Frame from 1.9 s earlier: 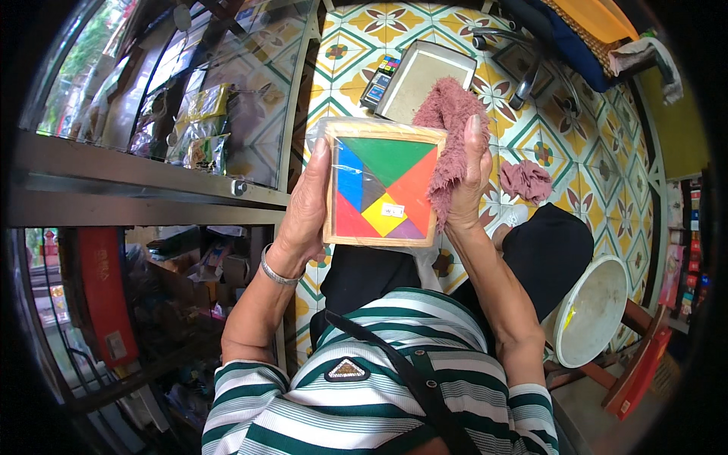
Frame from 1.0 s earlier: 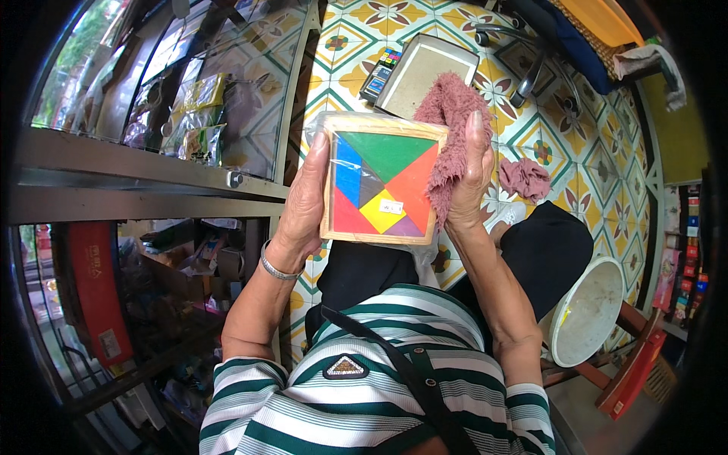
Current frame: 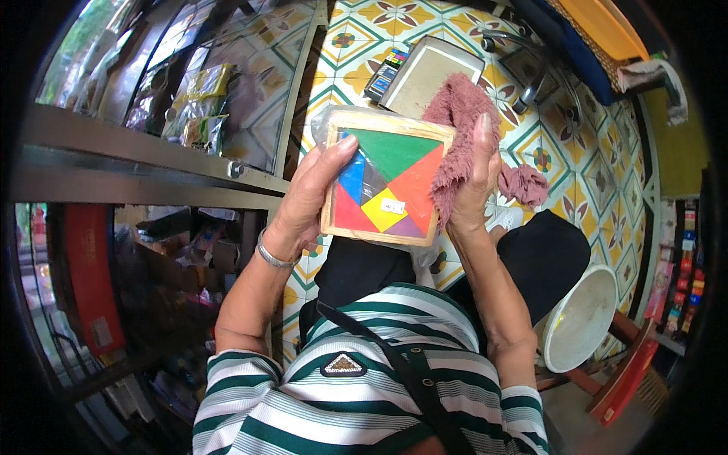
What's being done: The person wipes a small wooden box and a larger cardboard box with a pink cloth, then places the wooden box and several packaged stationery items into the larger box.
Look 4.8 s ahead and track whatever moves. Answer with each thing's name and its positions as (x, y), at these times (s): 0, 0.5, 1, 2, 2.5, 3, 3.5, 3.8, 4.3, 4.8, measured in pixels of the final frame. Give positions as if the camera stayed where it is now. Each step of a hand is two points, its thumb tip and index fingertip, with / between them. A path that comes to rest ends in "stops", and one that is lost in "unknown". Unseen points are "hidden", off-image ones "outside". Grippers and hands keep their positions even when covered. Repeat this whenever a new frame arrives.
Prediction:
plastic-wrapped stack of wooden tangram puzzles: (387, 180) (349, 177) (364, 185) (396, 168) (407, 140) (438, 85) (336, 118) (309, 106) (394, 57) (454, 80)
fluffy pink cloth: (458, 127) (480, 194) (473, 219) (507, 173) (521, 157) (366, 147) (445, 101) (404, 120) (474, 103) (430, 179)
left hand: (351, 138)/(373, 138) (395, 107)/(391, 129) (442, 150)/(419, 157) (420, 116)/(425, 99) (342, 122)/(329, 86) (380, 213)/(300, 150) (333, 182)/(261, 128) (278, 137)/(266, 109) (300, 104)/(337, 73) (353, 96)/(374, 83)
right hand: (486, 121)/(458, 110) (472, 210)/(474, 169) (470, 224)/(454, 188) (529, 175)/(509, 145) (554, 153)/(528, 124) (338, 215)/(350, 155) (466, 66)/(428, 58) (417, 87)/(389, 77) (480, 109)/(471, 81) (427, 158)/(438, 139)

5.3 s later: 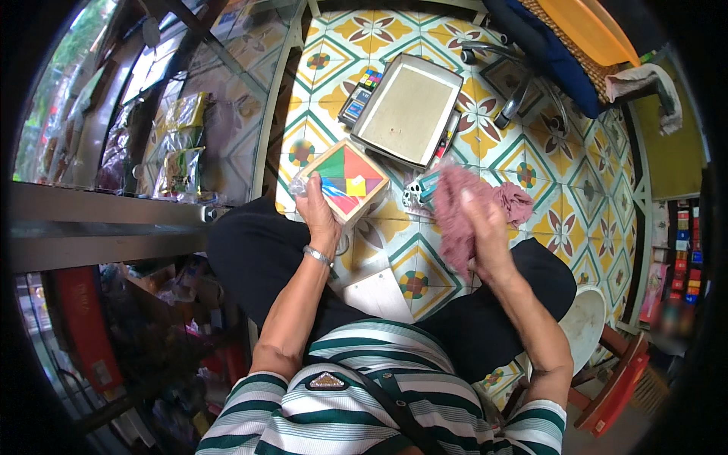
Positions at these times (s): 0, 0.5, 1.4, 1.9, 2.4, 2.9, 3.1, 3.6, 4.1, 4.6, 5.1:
plastic-wrapped stack of wooden tangram puzzles: (344, 182) (369, 193) stops
fluffy pink cloth: (461, 214) (475, 200) (464, 208) (468, 211) (498, 232) (516, 225) (582, 215) (513, 230) (467, 250) (381, 298) (432, 249)
shallow cardboard box: (407, 110) (407, 110) (414, 101) (440, 99) (538, 165) (552, 148) (555, 142) (521, 259) (472, 306) (452, 306) (469, 314)
left hand: (315, 174)/(316, 169) (354, 188)/(351, 184) (369, 138)/(373, 150) (376, 135)/(377, 130) (502, 186)/(514, 177) (504, 121)/(506, 103) (475, 96)/(470, 92) (391, 136)/(422, 144) (428, 186)/(450, 188) (422, 190)/(442, 185) (424, 205)/(439, 203)
right hand: (467, 193)/(454, 184) (488, 179)/(473, 177) (470, 193)/(457, 189) (473, 197)/(460, 190) (503, 223)/(484, 204) (513, 243)/(512, 214) (570, 232)/(578, 202) (524, 255)/(536, 215) (469, 254)/(479, 225) (372, 327)/(365, 317) (435, 263)/(441, 229)

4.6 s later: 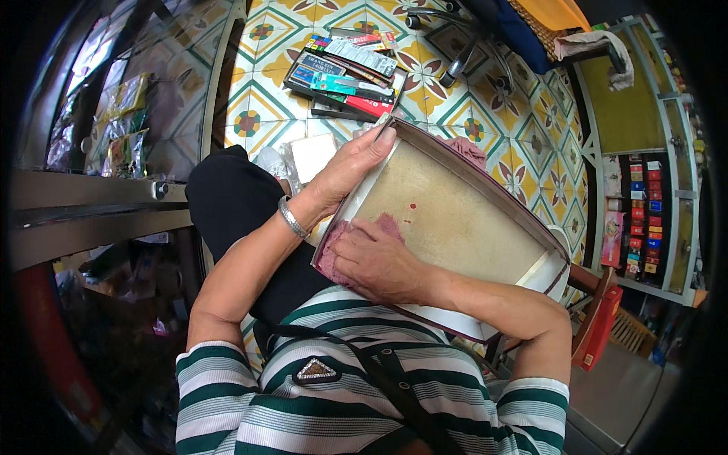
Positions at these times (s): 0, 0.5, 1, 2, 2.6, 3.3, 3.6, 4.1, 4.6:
fluffy pink cloth: (355, 245) (404, 182) (461, 210) (422, 230) (402, 239) (498, 287) (564, 251) (495, 201) (500, 209)
shallow cardboard box: (441, 227) (451, 237) (463, 248) (453, 236) (442, 227) (451, 236) (459, 236) (499, 216) (493, 234)
left hand: (391, 120)/(405, 122) (391, 139)/(402, 141) (398, 161)/(401, 156) (406, 156)/(409, 154) (414, 141)/(408, 143) (403, 137)/(400, 142) (401, 146)/(400, 144) (398, 192)/(396, 178) (485, 158)/(475, 141)
right hand: (351, 278)/(342, 267) (409, 197)/(411, 161) (460, 238)/(459, 198) (371, 267)/(355, 242) (362, 302)/(330, 262) (470, 339)/(472, 327) (529, 275)/(539, 268) (455, 229)/(461, 194) (468, 245)/(464, 231)

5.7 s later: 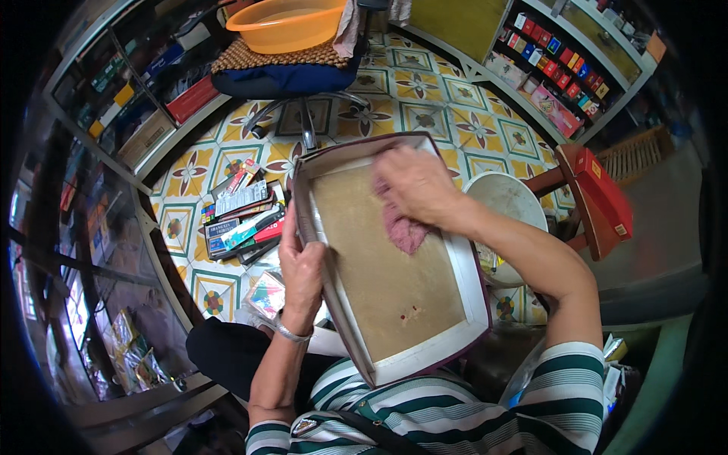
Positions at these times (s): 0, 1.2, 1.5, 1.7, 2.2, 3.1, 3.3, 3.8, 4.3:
fluffy pink cloth: (402, 207) (410, 227) (350, 267) (338, 256) (298, 187) (393, 226) (439, 281) (441, 328) (549, 182)
shallow cardboard box: (387, 257) (359, 259) (357, 258) (350, 258) (354, 257) (339, 262) (338, 257) (368, 252) (264, 267)
left hand: (322, 245)/(303, 198) (286, 247)/(275, 224) (278, 242)/(276, 221) (279, 243)/(273, 222) (302, 272)/(272, 217) (283, 288)/(254, 239) (286, 288)/(263, 242) (329, 308)/(318, 269) (224, 315)/(223, 305)
right hand: (396, 190)/(388, 175) (468, 199)/(462, 174) (354, 297)/(338, 251) (346, 280)/(321, 247) (300, 198)/(305, 182) (415, 246)/(407, 227) (442, 311)/(442, 292) (418, 312)/(415, 316) (568, 148)/(550, 140)

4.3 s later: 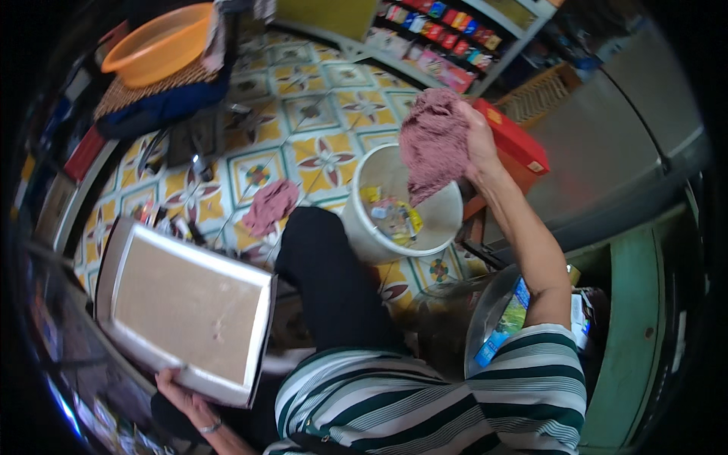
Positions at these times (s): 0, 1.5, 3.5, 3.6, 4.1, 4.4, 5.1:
plastic-wrapped stack of wooden tangram puzzles: (199, 338) (199, 338) (108, 236) (77, 216) (123, 401) (123, 398) (126, 388)
fluffy pink cloth: (435, 142) (513, 173) stops
shallow cardboard box: (188, 309) (120, 331) (126, 346) (137, 345) (191, 411) (192, 406) (193, 400)
left hand: (171, 370)/(167, 361) (115, 375)/(111, 373) (118, 385)/(108, 368) (116, 378)/(107, 359) (168, 442)/(142, 398) (171, 437)/(149, 393) (169, 425)/(151, 382)
right hand: (454, 101)/(434, 98) (260, 189)/(248, 172) (134, 216)/(138, 193) (95, 170)/(101, 159) (121, 359)/(125, 354) (123, 352)/(127, 340) (202, 410)/(184, 411)

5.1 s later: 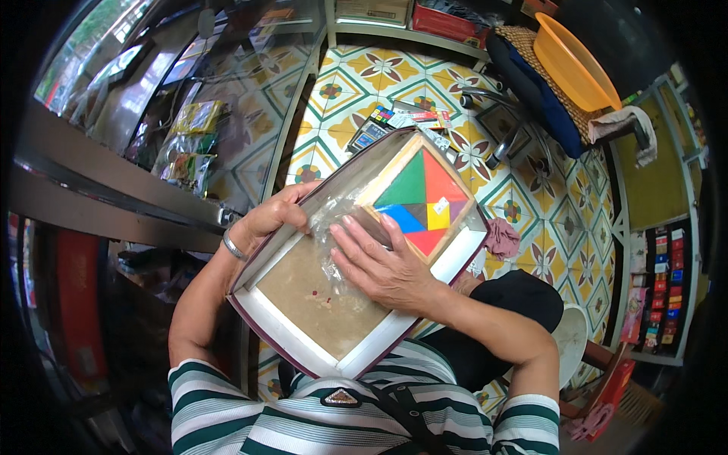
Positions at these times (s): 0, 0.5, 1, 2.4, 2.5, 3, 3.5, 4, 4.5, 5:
plastic-wrapped stack of wooden tangram puzzles: (415, 201) (415, 177) (434, 169) (407, 161) (409, 161) (389, 175) (356, 170) (312, 167) (305, 178) (310, 177)
shallow cardboard box: (356, 256) (358, 251) (366, 248) (409, 251) (413, 249) (412, 257) (390, 240) (362, 233) stops
left hand: (305, 231)/(342, 195) (292, 217)/(325, 184) (297, 211)/(324, 177) (348, 248)/(361, 206) (358, 248)/(368, 202) (355, 188)/(367, 186) (317, 204)/(322, 195) (283, 198)/(293, 194) (275, 208)/(282, 204) (282, 207)/(288, 203)
right hand: (354, 272)/(343, 251) (335, 278)/(315, 254) (391, 220)/(447, 173) (484, 206)/(516, 183) (481, 218)/(483, 200) (476, 226)/(476, 205) (444, 205)/(437, 181) (448, 242)/(452, 245) (442, 219)/(429, 200) (436, 232)/(430, 224)

